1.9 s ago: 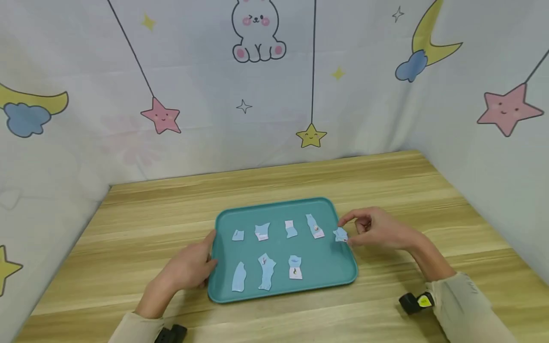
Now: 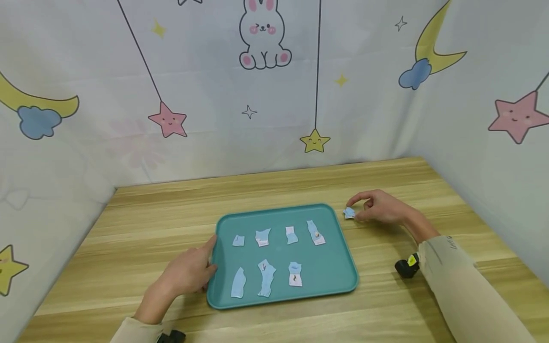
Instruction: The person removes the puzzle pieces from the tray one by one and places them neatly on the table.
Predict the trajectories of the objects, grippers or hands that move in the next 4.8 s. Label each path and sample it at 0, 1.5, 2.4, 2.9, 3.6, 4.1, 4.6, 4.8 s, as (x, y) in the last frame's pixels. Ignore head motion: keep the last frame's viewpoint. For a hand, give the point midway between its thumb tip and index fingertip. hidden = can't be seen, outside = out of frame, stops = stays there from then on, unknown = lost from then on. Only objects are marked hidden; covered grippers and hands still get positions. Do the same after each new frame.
right hand: (345, 212) (336, 213) (310, 245) (301, 259) (296, 272) (294, 274) (296, 272) (297, 269)

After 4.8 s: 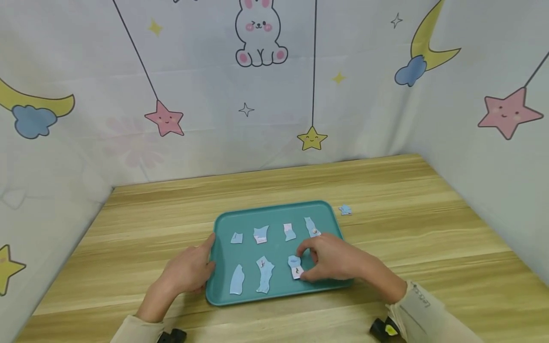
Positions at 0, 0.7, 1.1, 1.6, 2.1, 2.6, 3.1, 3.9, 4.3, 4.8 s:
blue and white paper puzzle piece with a red mark: (296, 267) (304, 254) (314, 246) (326, 235) (336, 230) (344, 225) (349, 221) (359, 216) stops
right hand: (295, 266) (303, 254) (313, 246) (324, 236) (334, 230) (342, 225) (348, 222) (357, 214) stops

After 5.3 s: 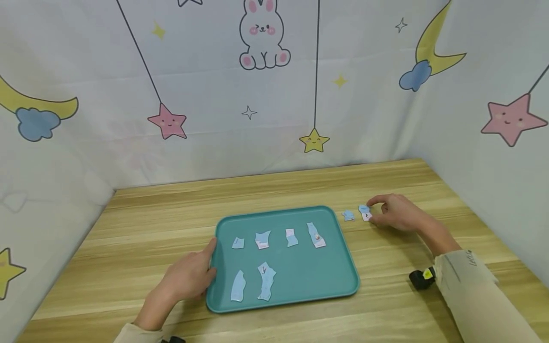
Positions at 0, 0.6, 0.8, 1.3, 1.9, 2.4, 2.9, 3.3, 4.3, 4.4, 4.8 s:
right hand: (362, 212) (357, 205) (352, 203) (337, 213) (318, 224) (307, 236) (305, 236) (295, 246) (273, 275) (271, 276) (268, 280)

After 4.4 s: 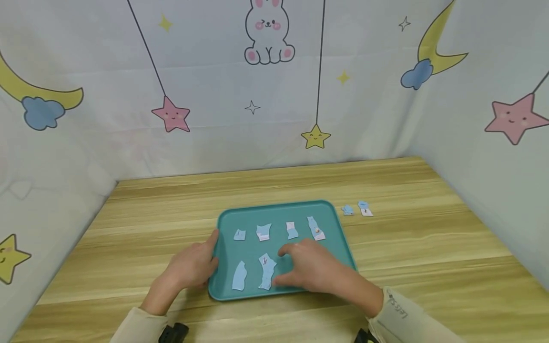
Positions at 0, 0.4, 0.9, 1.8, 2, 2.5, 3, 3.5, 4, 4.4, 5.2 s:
long light blue paper puzzle piece with a red mark: (267, 271) (267, 271) (266, 270) (263, 271) (263, 270) (266, 269) (276, 260) (292, 251) (298, 246) (303, 243) (312, 240)
right hand: (271, 269) (268, 272) (267, 273) (263, 273) (264, 273) (266, 270) (276, 262) (292, 253) (298, 249) (304, 246) (311, 243)

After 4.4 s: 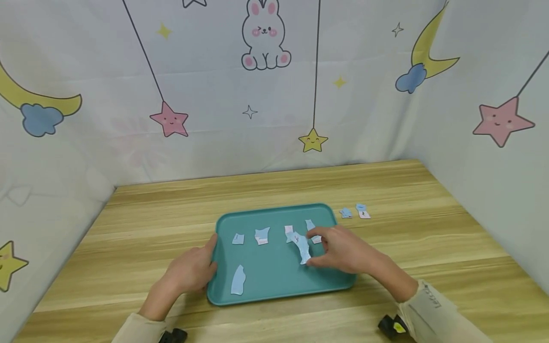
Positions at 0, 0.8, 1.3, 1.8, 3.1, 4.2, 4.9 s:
long light blue paper puzzle piece with a red mark: (301, 246) (310, 243) (313, 241) (315, 240) (323, 237) (340, 226) (354, 221)
right hand: (302, 249) (309, 246) (313, 245) (315, 244) (323, 239) (340, 230) (353, 224)

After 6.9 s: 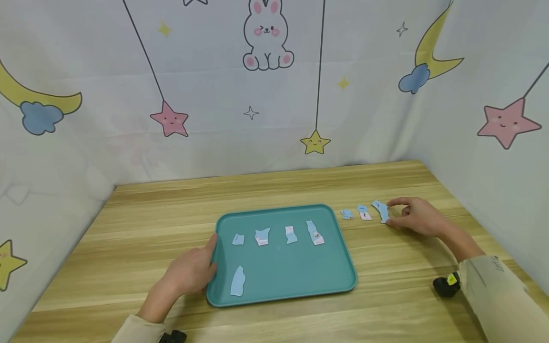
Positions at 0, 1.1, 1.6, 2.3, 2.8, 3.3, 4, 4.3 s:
right hand: (379, 212) (376, 206) (357, 205) (328, 221) (301, 235) (278, 252) (253, 274) (246, 279)

